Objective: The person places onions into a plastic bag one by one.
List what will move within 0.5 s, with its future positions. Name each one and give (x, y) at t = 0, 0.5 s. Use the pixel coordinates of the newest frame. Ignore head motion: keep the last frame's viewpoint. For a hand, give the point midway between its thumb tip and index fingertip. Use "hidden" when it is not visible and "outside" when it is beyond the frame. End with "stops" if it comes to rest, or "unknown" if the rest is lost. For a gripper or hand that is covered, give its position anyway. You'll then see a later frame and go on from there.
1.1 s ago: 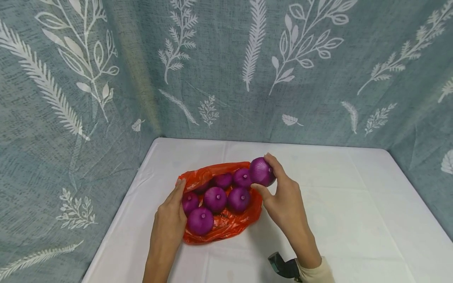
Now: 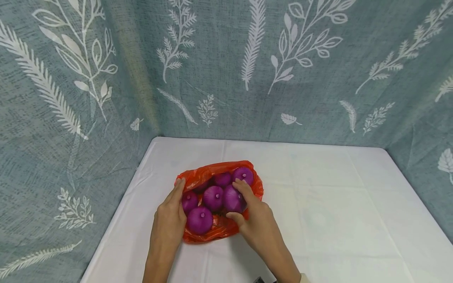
purple onion: (234, 199) (226, 211)
right hand: (220, 197) (214, 209)

